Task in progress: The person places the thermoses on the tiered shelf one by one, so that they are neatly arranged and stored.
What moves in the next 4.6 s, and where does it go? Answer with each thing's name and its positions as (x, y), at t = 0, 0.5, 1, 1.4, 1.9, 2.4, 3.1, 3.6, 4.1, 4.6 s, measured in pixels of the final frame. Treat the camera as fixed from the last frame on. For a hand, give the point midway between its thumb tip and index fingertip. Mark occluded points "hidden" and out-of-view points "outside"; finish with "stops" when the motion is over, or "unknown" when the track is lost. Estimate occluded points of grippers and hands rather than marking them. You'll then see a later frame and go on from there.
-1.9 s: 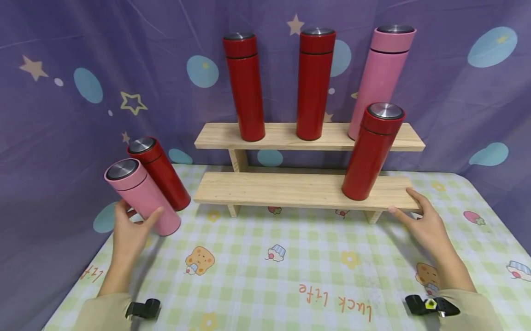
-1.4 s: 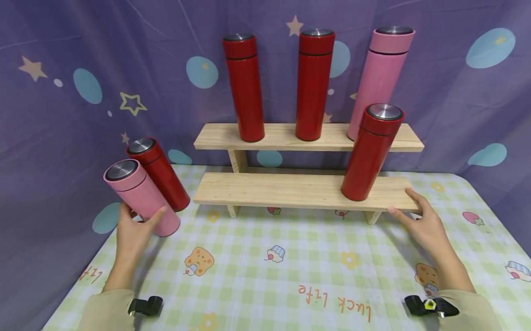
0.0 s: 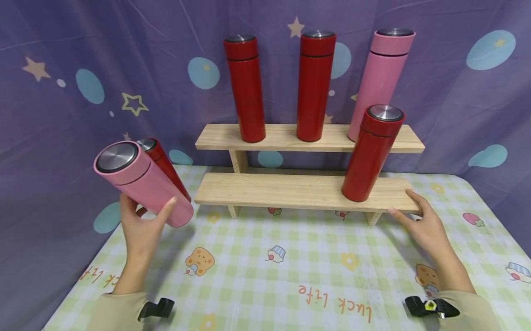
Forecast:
pink thermos: (145, 184) (178, 180) (221, 178) (247, 170) (269, 157) (294, 152) (304, 153) (311, 153) stops
left hand: (152, 191) (185, 188) (222, 185) (246, 177) (269, 164) (291, 157) (301, 156) (306, 157) (303, 159) (286, 167)

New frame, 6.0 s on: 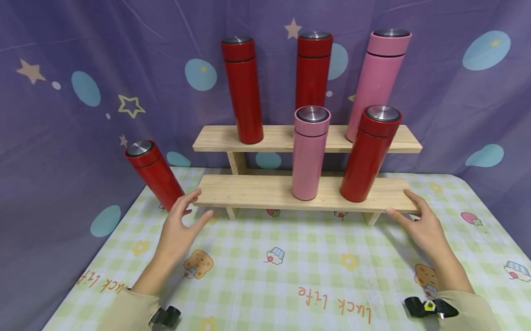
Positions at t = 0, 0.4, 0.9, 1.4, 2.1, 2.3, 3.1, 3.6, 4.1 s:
red thermos: (158, 177) (158, 177) (158, 177) (158, 177) (159, 177) (158, 177) (157, 176) (137, 169) (135, 164)
left hand: (200, 200) (176, 204) (154, 203) (144, 196) (153, 181) (153, 178) (152, 178) (136, 174) (136, 170)

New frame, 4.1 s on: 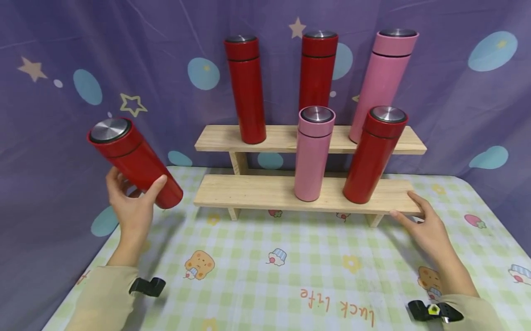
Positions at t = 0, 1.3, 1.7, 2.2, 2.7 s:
red thermos: (137, 164) (208, 152) (224, 149) (237, 150) (247, 154)
left hand: (138, 169) (204, 157) (219, 153) (230, 153) (240, 156)

